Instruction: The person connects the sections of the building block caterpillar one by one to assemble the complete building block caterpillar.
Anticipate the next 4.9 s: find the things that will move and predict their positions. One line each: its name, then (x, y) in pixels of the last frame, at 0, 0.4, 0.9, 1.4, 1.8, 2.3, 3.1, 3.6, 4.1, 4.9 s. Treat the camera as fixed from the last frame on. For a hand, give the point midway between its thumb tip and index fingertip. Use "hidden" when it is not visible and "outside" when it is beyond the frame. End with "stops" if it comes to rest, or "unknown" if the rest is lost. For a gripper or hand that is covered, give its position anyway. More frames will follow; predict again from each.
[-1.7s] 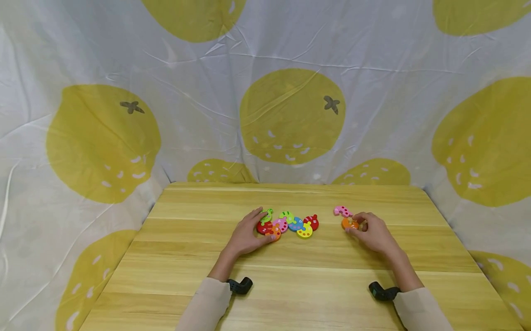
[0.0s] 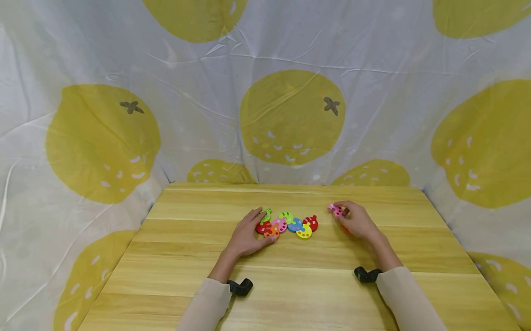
pink dotted caterpillar block: (336, 211) (329, 212) (321, 213) (318, 215) stops
orange caterpillar tail block: hidden hidden hidden hidden hidden hidden (350, 227) (352, 227) (354, 227) (336, 223)
right hand: (330, 212) (324, 215) (314, 216) (312, 217) (312, 220) (318, 221) (346, 229) (346, 228) (348, 227) (329, 225)

